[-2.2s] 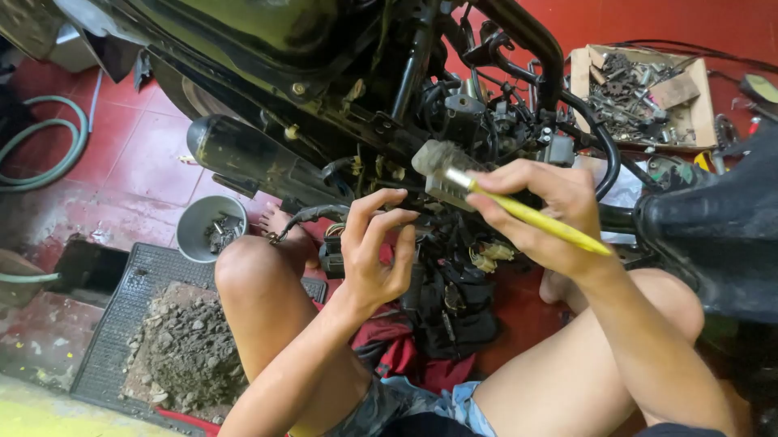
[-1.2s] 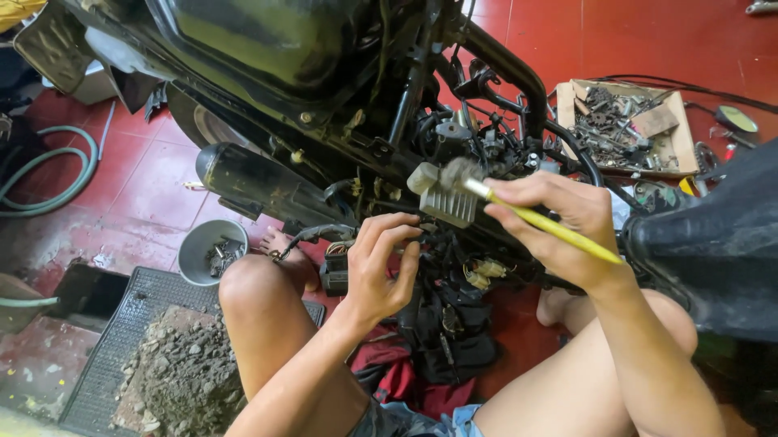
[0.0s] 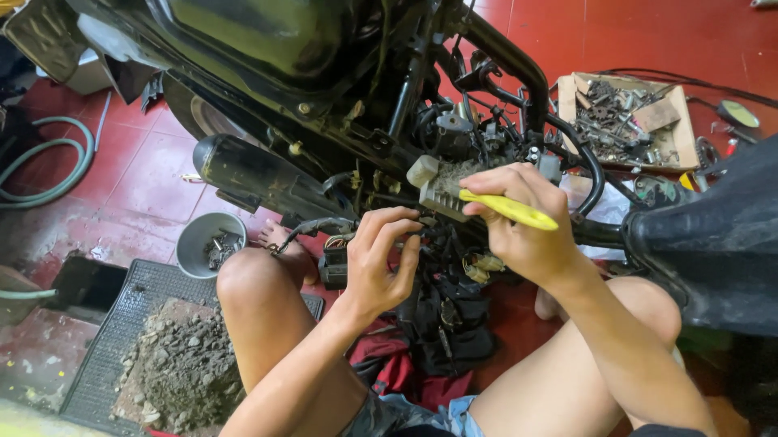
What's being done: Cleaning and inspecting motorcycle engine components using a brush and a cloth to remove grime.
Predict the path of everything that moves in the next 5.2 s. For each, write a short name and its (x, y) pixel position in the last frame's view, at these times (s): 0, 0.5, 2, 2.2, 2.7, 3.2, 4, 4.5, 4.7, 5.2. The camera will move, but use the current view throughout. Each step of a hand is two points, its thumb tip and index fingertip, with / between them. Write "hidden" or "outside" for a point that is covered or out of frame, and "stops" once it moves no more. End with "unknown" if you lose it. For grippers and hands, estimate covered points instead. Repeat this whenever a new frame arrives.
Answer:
yellow-handled paintbrush: (492, 202) (486, 207) (525, 214) (537, 193) (527, 193) (505, 207) (517, 198) (506, 203) (532, 191) (485, 245)
left hand: (416, 234)/(423, 224) (414, 232)/(420, 223) (417, 237)/(422, 204) (418, 235)/(422, 205) (419, 236)/(422, 207) (416, 235)/(419, 205) (416, 236)/(411, 200) stops
right hand: (461, 202)/(467, 188) (457, 208)/(466, 200) (486, 220)/(490, 215) (499, 185)/(502, 184) (483, 191)/(494, 186) (468, 201)/(474, 201) (472, 192)/(476, 189) (465, 202)/(471, 191) (499, 198)/(500, 185) (463, 237)/(455, 225)

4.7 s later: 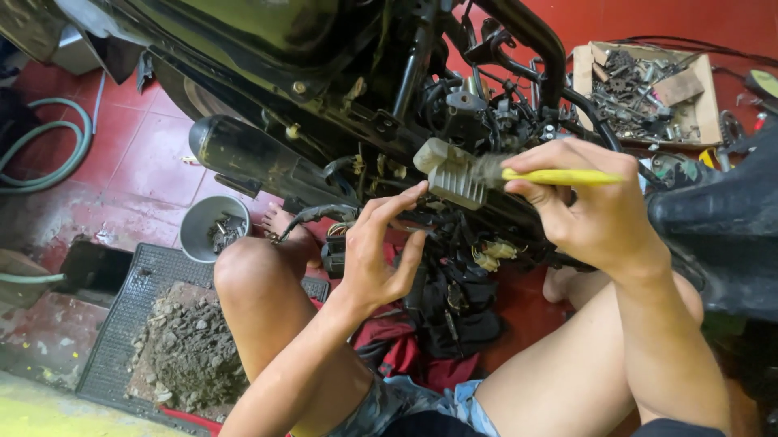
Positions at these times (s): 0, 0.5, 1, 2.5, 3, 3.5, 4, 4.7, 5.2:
yellow-handled paintbrush: (547, 176) (493, 234) (514, 239) (520, 198) (500, 217) (516, 224) (548, 212) (528, 213) (573, 195)
left hand: (420, 235)/(413, 193) (416, 233)/(413, 189) (423, 228)/(417, 189) (415, 232)/(391, 195) (415, 234)/(396, 197) (416, 233)/(400, 197) (415, 231)/(402, 199) (419, 224)/(408, 195) (428, 223)/(417, 185)
right hand: (511, 182)/(512, 168) (470, 224)/(461, 212) (473, 213)/(472, 206) (480, 185)/(480, 190) (458, 208)/(463, 199) (470, 219)/(470, 209) (497, 205)/(500, 194) (482, 214)/(481, 206) (508, 179)/(523, 172)

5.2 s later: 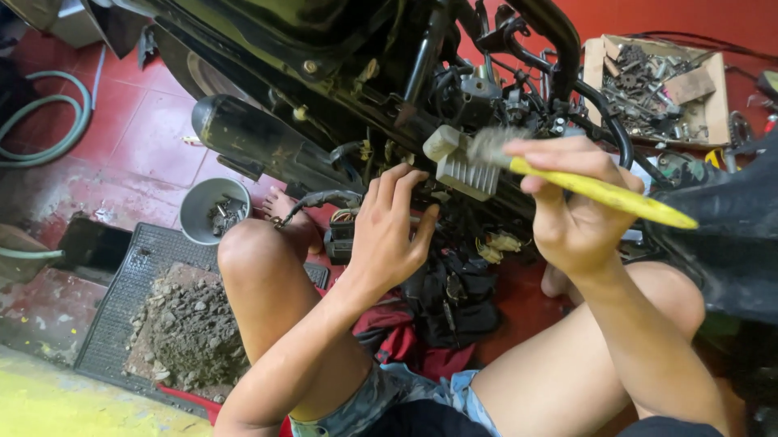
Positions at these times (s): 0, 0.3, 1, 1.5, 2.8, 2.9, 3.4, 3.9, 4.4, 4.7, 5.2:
yellow-handled paintbrush: (581, 185) (554, 174) (536, 166) (531, 173) (546, 166) (519, 175) (531, 190) (578, 181) (598, 180) (574, 165) (570, 151)
right hand: (516, 168)/(532, 161) (502, 181)/(507, 170) (499, 164)/(490, 170) (489, 176)/(485, 172) (509, 163)/(507, 158) (486, 178)/(485, 178) (493, 201)/(492, 201) (525, 188)/(525, 185) (540, 169)/(555, 164) (522, 158)/(528, 157) (519, 158)/(532, 157)

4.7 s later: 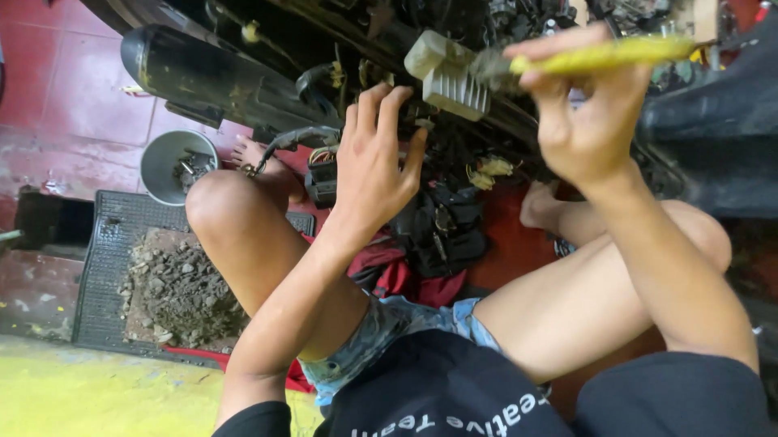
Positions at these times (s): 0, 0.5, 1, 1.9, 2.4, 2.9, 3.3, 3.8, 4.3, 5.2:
yellow-handled paintbrush: (581, 59) (574, 43) (566, 52) (671, 72) (575, 85) (590, 93) (527, 131) (578, 93) (593, 58) (591, 42)
right hand: (518, 59)/(525, 55) (514, 60)/(529, 58) (507, 68)/(519, 61) (599, 75)/(595, 61) (511, 99)/(502, 87) (539, 89)/(529, 95) (485, 121)/(490, 116) (525, 76)/(520, 95) (539, 50)/(528, 59) (540, 31)/(526, 35)

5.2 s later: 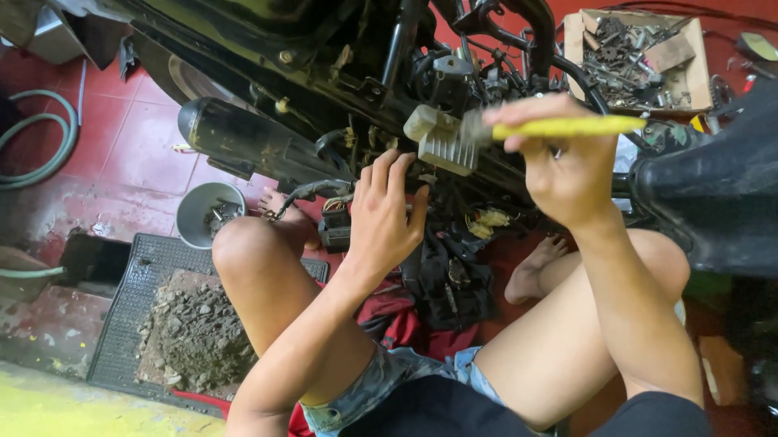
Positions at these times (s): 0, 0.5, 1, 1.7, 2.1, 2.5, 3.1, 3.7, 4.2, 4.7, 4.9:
yellow-handled paintbrush: (551, 127) (558, 116) (535, 132) (513, 185) (467, 238) (452, 169) (513, 122) (575, 114) (568, 94) (571, 93) (549, 106)
left hand: (425, 187)/(413, 154) (424, 188)/(412, 155) (426, 190)/(414, 155) (419, 189)/(408, 155) (396, 180)/(397, 159) (391, 179)/(395, 163) (471, 163)/(434, 97) (477, 178)/(456, 102) (465, 198)/(439, 125) stops
right hand: (509, 118)/(500, 120) (518, 105)/(509, 107) (501, 125)/(494, 130) (475, 188)/(469, 183) (471, 224)/(458, 218) (421, 163)/(418, 154) (481, 143)/(486, 130) (543, 136)/(545, 127) (535, 124)/(534, 118) (527, 121)/(533, 112) (524, 139)/(520, 133)

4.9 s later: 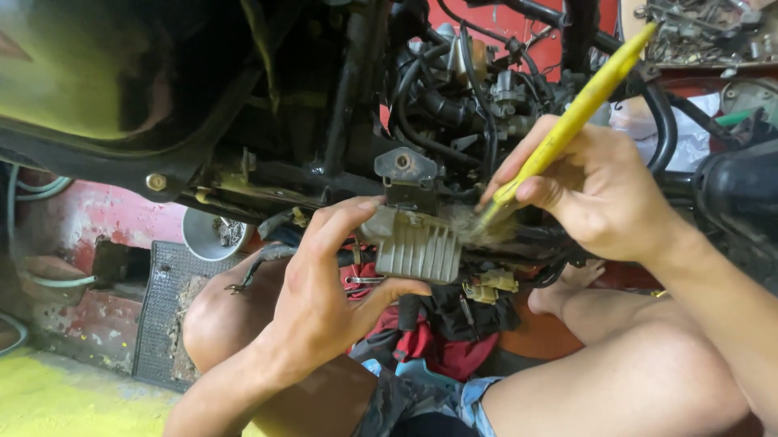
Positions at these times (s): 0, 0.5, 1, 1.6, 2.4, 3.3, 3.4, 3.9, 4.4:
yellow-handled paintbrush: (557, 138) (533, 148) (548, 142) (595, 154) (614, 212) (600, 55) (550, 53) (481, 7) (466, 43)
left hand: (422, 284)/(364, 202) (425, 287)/(367, 206) (428, 285)/(372, 204) (432, 277)/(380, 206) (438, 276)/(376, 187) (447, 262)/(368, 166) (445, 265)/(368, 172) (440, 259)/(371, 174) (421, 254)/(372, 178)
right hand: (515, 191)/(510, 179) (498, 205)/(494, 191) (511, 192)/(504, 182) (522, 186)/(543, 179) (533, 214)/(543, 192) (531, 86)/(537, 73) (512, 102)/(504, 85) (459, 81)/(456, 55) (469, 107)/(428, 91)

